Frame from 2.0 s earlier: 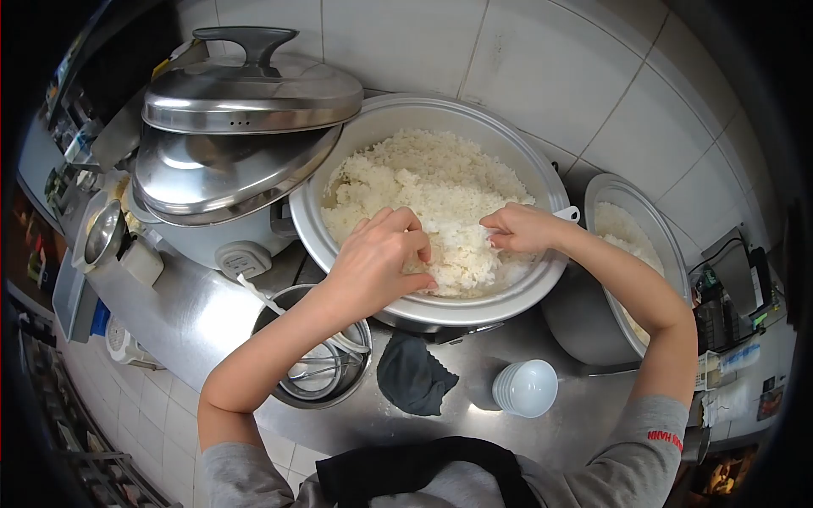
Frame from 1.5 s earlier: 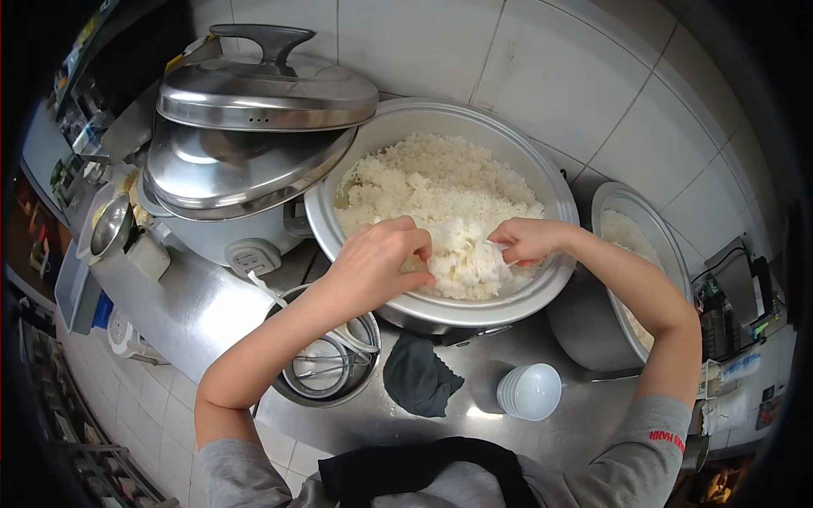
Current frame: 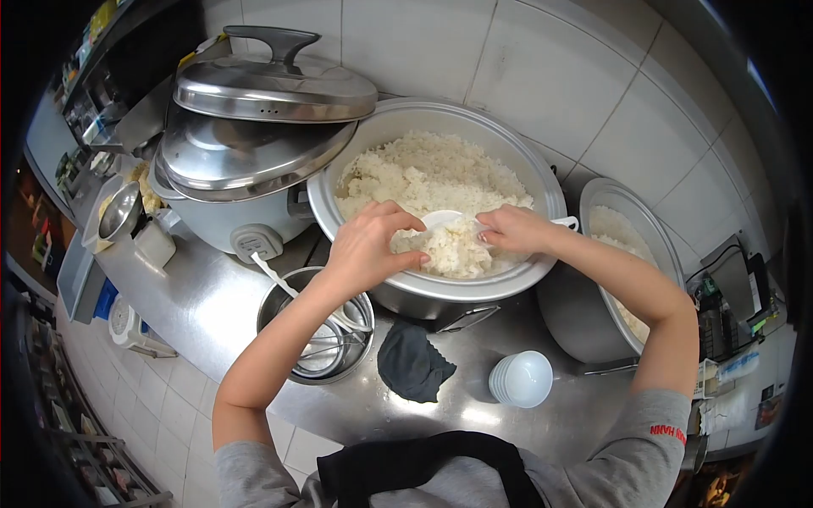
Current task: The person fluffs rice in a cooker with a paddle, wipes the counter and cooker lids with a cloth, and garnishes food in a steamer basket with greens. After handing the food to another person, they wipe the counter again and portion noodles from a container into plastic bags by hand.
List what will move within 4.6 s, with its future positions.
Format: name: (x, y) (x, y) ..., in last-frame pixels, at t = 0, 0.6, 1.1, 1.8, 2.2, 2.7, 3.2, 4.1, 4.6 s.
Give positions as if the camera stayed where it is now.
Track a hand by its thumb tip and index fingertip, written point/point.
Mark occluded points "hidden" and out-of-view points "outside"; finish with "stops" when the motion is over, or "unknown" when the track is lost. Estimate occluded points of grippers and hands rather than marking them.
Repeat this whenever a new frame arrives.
white rice paddle: (460, 221) (488, 203) (596, 174) (687, 288) (688, 243) (417, 149) (407, 204) (485, 233) (481, 160)
left hand: (421, 256)/(417, 228) (417, 161)/(413, 145) (522, 136)/(534, 141) (657, 264)/(657, 256) (632, 272)/(628, 263) (343, 145)/(349, 140) (351, 148)/(356, 146) (371, 163)/(370, 152) (376, 155)/(393, 158)
right hand: (485, 231)/(490, 226) (489, 216)/(486, 218) (592, 168)/(590, 175) (696, 308)/(698, 296) (701, 264)/(700, 242) (439, 147)/(432, 135) (426, 198)/(430, 196) (496, 238)/(486, 244) (480, 158)/(470, 162)

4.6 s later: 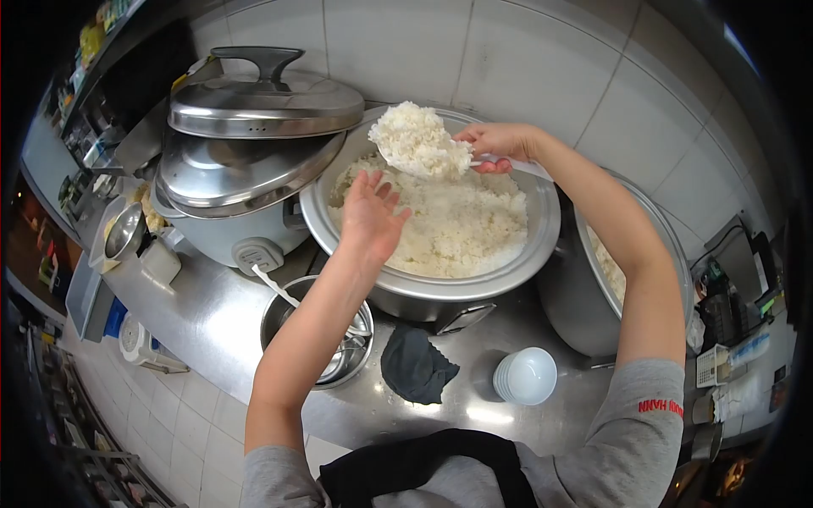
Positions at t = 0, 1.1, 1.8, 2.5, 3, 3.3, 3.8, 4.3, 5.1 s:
white rice paddle: (465, 160) (672, 259) (515, 198) (512, 200) (456, 234) (472, 245) (484, 181) (679, 240) (613, 252)
left hand: (361, 163)/(380, 165) (542, 158)/(534, 151) (368, 207)/(367, 197) (369, 204)/(368, 193) (366, 203)/(366, 192) (366, 205)/(367, 192) (372, 169)/(364, 146) (444, 221)/(446, 204) (312, 263)/(299, 250)
right hand: (464, 158)/(454, 163) (686, 268)/(687, 262) (535, 192)/(536, 193) (529, 191)/(528, 185) (473, 228)/(478, 225) (483, 239)/(486, 235) (487, 179)/(485, 182) (688, 253)/(687, 246) (647, 290)/(642, 270)

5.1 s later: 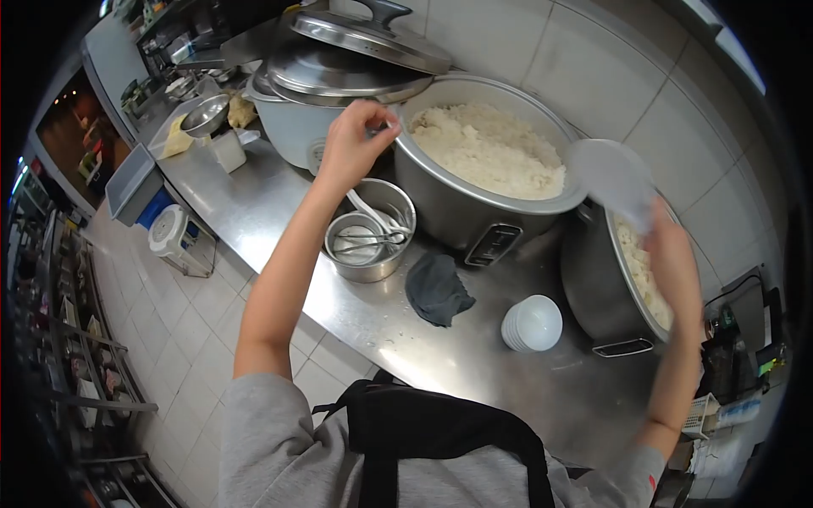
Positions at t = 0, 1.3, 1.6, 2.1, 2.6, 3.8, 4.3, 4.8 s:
white rice paddle: (622, 190) (369, 207) stops
steel cooker lid with black handle: (371, 38) (371, 43) (491, 42) (662, 239) (655, 253) stops
steel cooker lid with black handle: (343, 74) (343, 74) (343, 74) (343, 74) (343, 74) hidden (367, 73) (456, 64)
dark grey cloth: (437, 290) (437, 290) (437, 290) (437, 290) (444, 283) hidden hidden (283, 236)
left hand: (399, 128)/(392, 119) (251, 273)/(248, 266) (262, 270)/(262, 260) (383, 326)/(382, 307) (452, 300)/(440, 277) unknown
right hand: (648, 225)/(646, 214) (372, 9)/(402, 4) (505, 3)/(531, 8) (690, 212)/(707, 221) (670, 223)/(686, 228) unknown

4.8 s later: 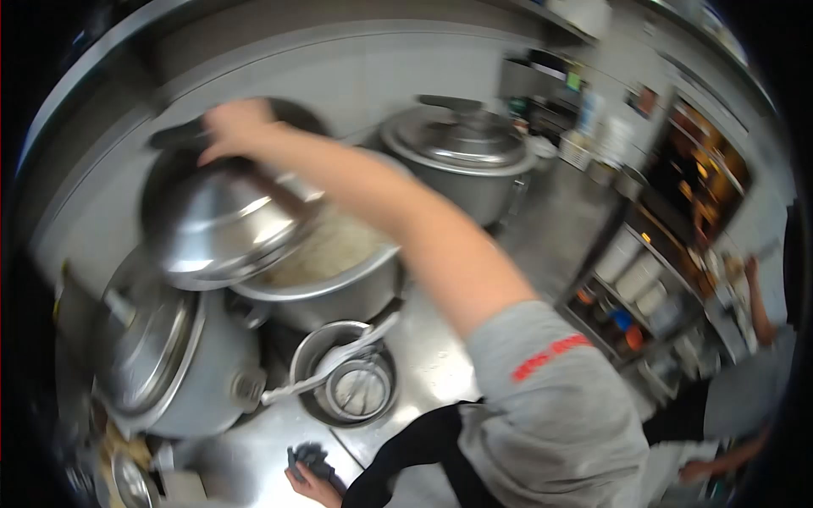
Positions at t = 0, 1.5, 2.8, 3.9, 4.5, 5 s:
steel cooker lid with black handle: (235, 197) (449, 195) hidden hidden hidden hidden
dark grey cloth: (314, 465) (557, 314) (652, 236) (715, 308) (717, 311) (725, 346)
white plate: hidden hidden hidden (716, 389) (727, 345) (737, 321)
left hand: (298, 457)/(298, 453) (571, 313)/(565, 310) (656, 242)/(657, 234) (719, 303)/(719, 303) (720, 303)/(721, 307) (730, 332)/(733, 336)
right hand: (205, 166)/(219, 135) (637, 334)/(635, 326) (729, 370)/(729, 374) (718, 401)/(720, 406) (732, 356)/(734, 359) (731, 347)/(730, 350)

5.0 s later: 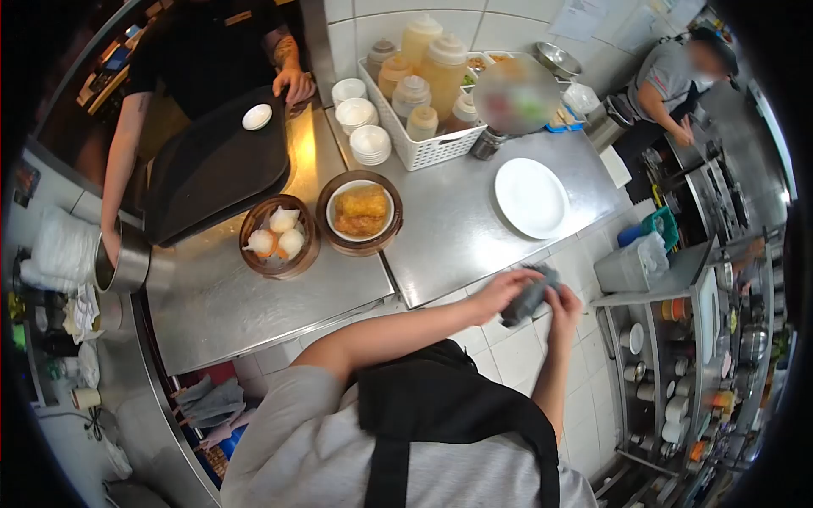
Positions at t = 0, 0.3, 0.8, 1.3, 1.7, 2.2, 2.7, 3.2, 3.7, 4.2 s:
dark grey cloth: (528, 295) (565, 323) (589, 424) outside (400, 349) (443, 318) (491, 271) (467, 282) (437, 284) (437, 284)
bamboo steamer with dish of yellow rolls: (360, 212) (360, 212) (360, 212) (360, 212) (360, 212) (384, 213) (404, 218) stops
left hand: (527, 281)/(540, 274) (502, 290)/(510, 277) (339, 249)/(337, 233) (394, 305)/(390, 293) (313, 190)/(305, 184) (344, 195)/(340, 189) (384, 179)/(382, 173) (238, 278)/(232, 267) (358, 260)/(324, 230) (284, 276)/(223, 251)
right hand: (552, 287)/(552, 284) (590, 320)/(595, 323) (564, 230)/(561, 215) (497, 206)/(493, 210) (380, 279)/(360, 252) (433, 220)/(424, 209) (429, 170)/(416, 158) (468, 197)/(466, 185) (424, 164)/(417, 159) (295, 211)/(304, 203)

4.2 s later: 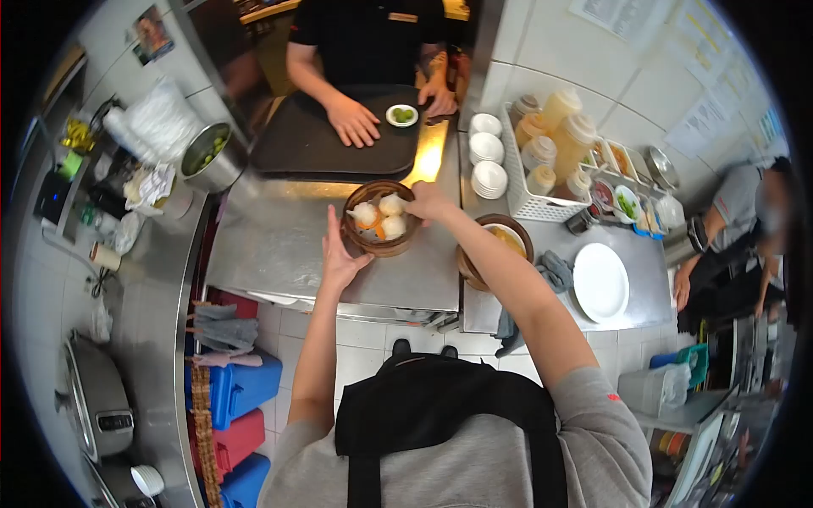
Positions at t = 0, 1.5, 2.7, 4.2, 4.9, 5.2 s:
dark grey cloth: (549, 274) (607, 376) (636, 305) (646, 272) stops
bamboo steamer with white dumplings: (380, 217) (629, 284) (607, 285) (613, 284) stops
squeeze bottle of brown sauce: (575, 187) (575, 187) (575, 187) (647, 219) (642, 311) (634, 286)
left hand: (371, 253)/(330, 204) (575, 343)/(594, 342) (588, 262)/(597, 241) (370, 277)/(362, 251) (408, 264)/(405, 242) (404, 264)/(399, 240)
right hand: (408, 204)/(417, 201) (624, 386)/(617, 391) (623, 255)/(616, 246) (649, 193)/(656, 185) (627, 324)/(643, 307) (620, 300)/(634, 284)

